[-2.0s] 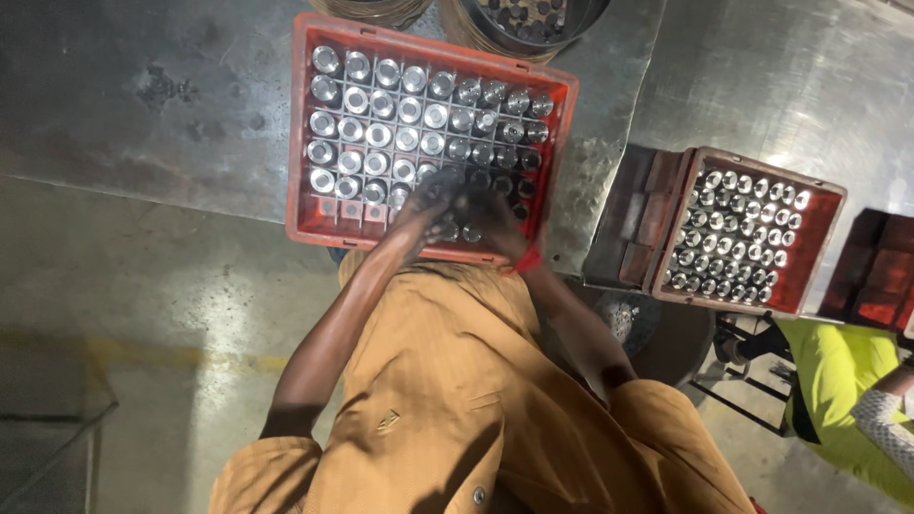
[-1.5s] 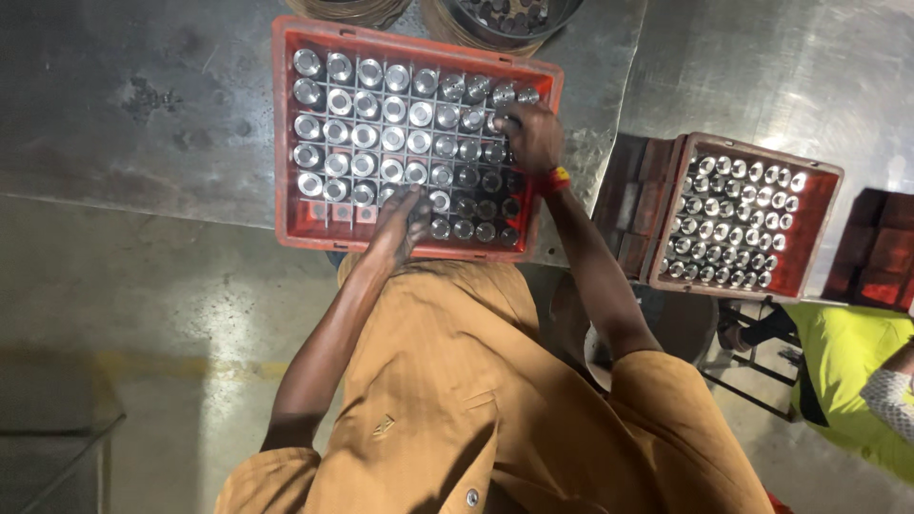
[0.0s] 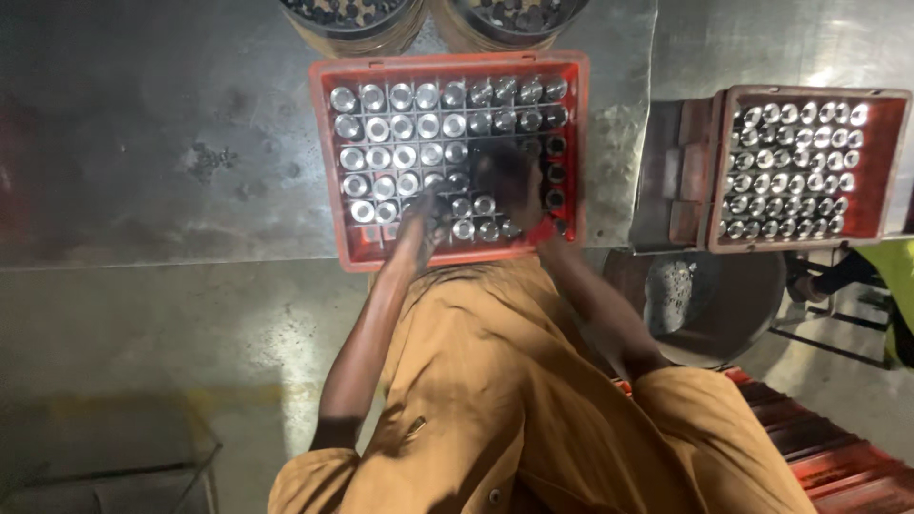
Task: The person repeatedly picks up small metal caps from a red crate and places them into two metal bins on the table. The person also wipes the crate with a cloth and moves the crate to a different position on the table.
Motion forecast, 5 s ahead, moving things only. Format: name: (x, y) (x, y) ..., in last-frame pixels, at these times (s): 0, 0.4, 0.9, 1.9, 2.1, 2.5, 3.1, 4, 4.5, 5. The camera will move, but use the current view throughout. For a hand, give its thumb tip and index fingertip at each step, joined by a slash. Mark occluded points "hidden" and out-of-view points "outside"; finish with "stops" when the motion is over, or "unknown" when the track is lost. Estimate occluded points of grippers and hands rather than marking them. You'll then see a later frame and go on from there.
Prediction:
handful of small dark caps: (437, 211) (409, 208) (434, 214) hidden hidden hidden outside (465, 198) (480, 183) (448, 222)
left hand: (433, 192)/(443, 186) (374, 189)/(408, 179) (399, 185)/(446, 169) outside (492, 47)/(506, 21) (503, 20)/(506, 5) outside (452, 176)/(472, 183) (492, 175)/(492, 152) (444, 201)/(456, 200)
right hand: (498, 169)/(488, 157) (483, 84)/(491, 78) (449, 207)/(448, 194) (544, 139)/(553, 123) (535, 138)/(548, 120) (531, 134)/(545, 117) (533, 120)/(541, 106) (530, 96)/(532, 91) (522, 151)/(517, 150) (570, 102)/(577, 96)

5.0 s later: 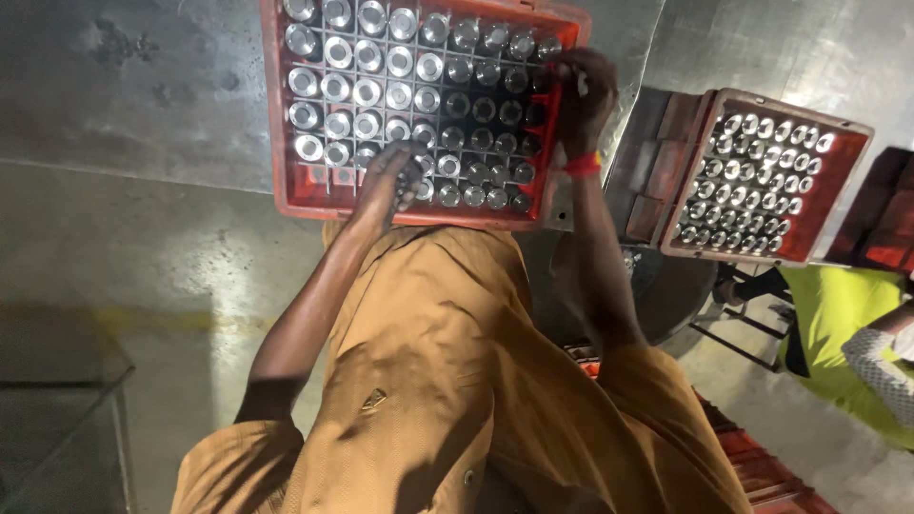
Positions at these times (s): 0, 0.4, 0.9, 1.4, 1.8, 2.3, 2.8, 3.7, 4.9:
pale cylindrical tapping tool: outside outside outside outside outside (487, 139) (512, 175) (521, 197) (565, 153)
handful of small dark caps: (408, 174) (407, 173) outside hidden hidden hidden hidden hidden hidden
left hand: (407, 150)/(421, 151) (403, 142)/(420, 148) outside outside outside (473, 182)/(458, 125) (462, 176)/(466, 189) (289, 41)/(272, 50) (292, 35)/(269, 46)
right hand: (561, 67)/(570, 62) (550, 18)/(579, 12) (543, 84)/(552, 66) (538, 78)/(553, 64) (533, 75)/(561, 57) (502, 141)/(515, 113) (504, 197)/(557, 149) (512, 205)/(530, 187) (547, 170)/(566, 151)

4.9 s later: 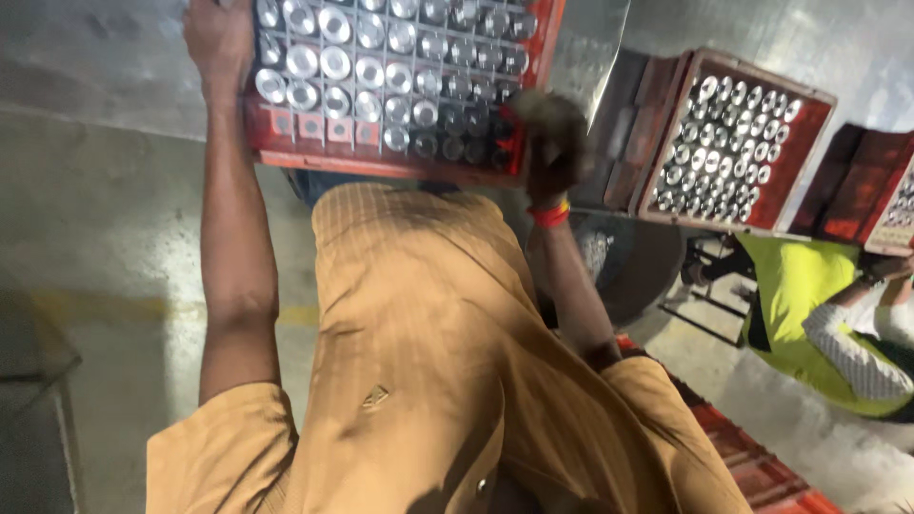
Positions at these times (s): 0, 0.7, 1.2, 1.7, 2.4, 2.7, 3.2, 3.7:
pale cylindrical tapping tool: (546, 114) (512, 124) (509, 97) (538, 53) outside outside outside outside
right hand: (528, 130)/(547, 109) (508, 136)/(519, 114) (514, 108)/(531, 83) (529, 66)/(553, 43) (550, 5)/outside outside outside outside

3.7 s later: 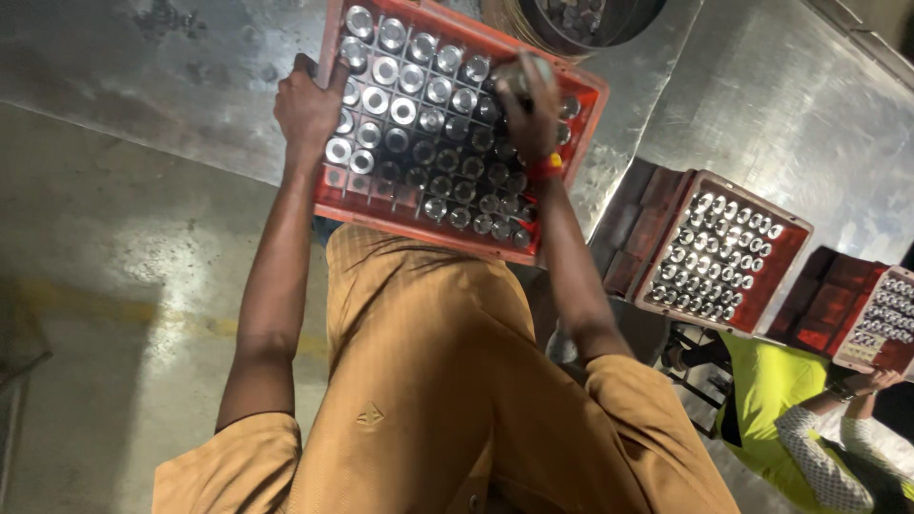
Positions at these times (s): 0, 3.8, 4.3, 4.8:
pale cylindrical tapping tool: (523, 77) (473, 204) (478, 160) (493, 153)
right hand: (529, 69)/(559, 36) (472, 214)/(490, 196) (467, 170)/(497, 152) (480, 156)/(500, 134)

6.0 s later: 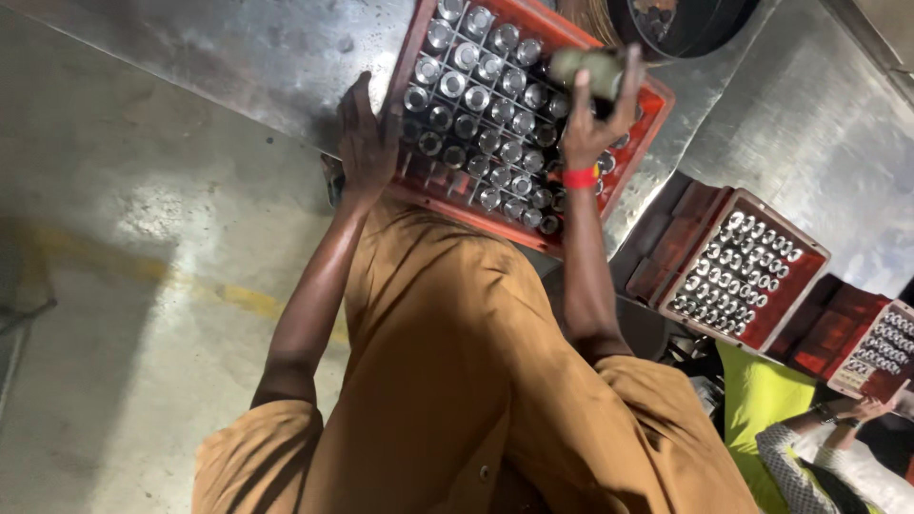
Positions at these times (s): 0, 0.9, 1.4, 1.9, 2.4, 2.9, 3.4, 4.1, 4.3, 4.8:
pale cylindrical tapping tool: (588, 70) (544, 4) (515, 39) (502, 82) (518, 93) (502, 121) (489, 154) (488, 80) (473, 58) (482, 105)
left hand: (395, 106)/(367, 75) (391, 107)/(369, 81) (402, 116)/(384, 87) (401, 113)/(386, 86) (405, 113)/(384, 84) (406, 113)/(389, 87) (404, 108)/(390, 82) (411, 108)/(392, 81) (411, 105)/(391, 78) (390, 93)/(381, 79)
right hand: (578, 73)/(622, 52) (535, 11)/outside (498, 46)/(529, 13) (476, 88)/(496, 53) (512, 93)/(536, 68) (495, 127)/(527, 107) (474, 167)/(502, 150) (467, 85)/(486, 51) (467, 64)/(494, 33) (466, 121)/(500, 97)

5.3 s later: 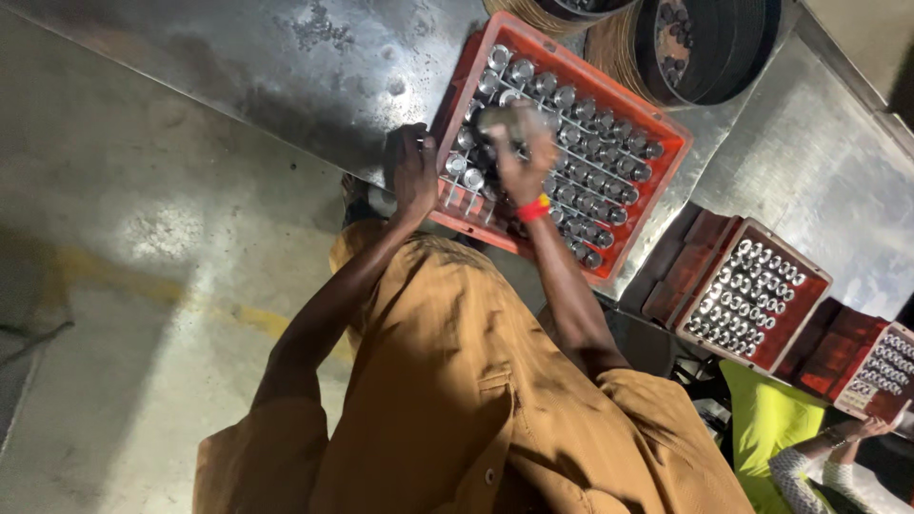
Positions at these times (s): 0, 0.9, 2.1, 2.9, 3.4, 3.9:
red crate of metal cylinders with grid dividers: (556, 150) (556, 150) (556, 150) (520, 158) (524, 165) (507, 228)
pale cylindrical tapping tool: (511, 123) (539, 54) (637, 33) (639, 51) stops
left hand: (428, 138)/(411, 124) (439, 153)/(419, 127) (659, 29)/(652, 27) (435, 88)/(410, 81) (449, 87)/(438, 81) (421, 172)/(412, 172)
right hand: (490, 126)/(508, 102) (525, 49)/(559, 18) (614, 195)/(644, 177) (586, 180)/(577, 190) (602, 189)/(598, 186) (588, 254)/(576, 255)

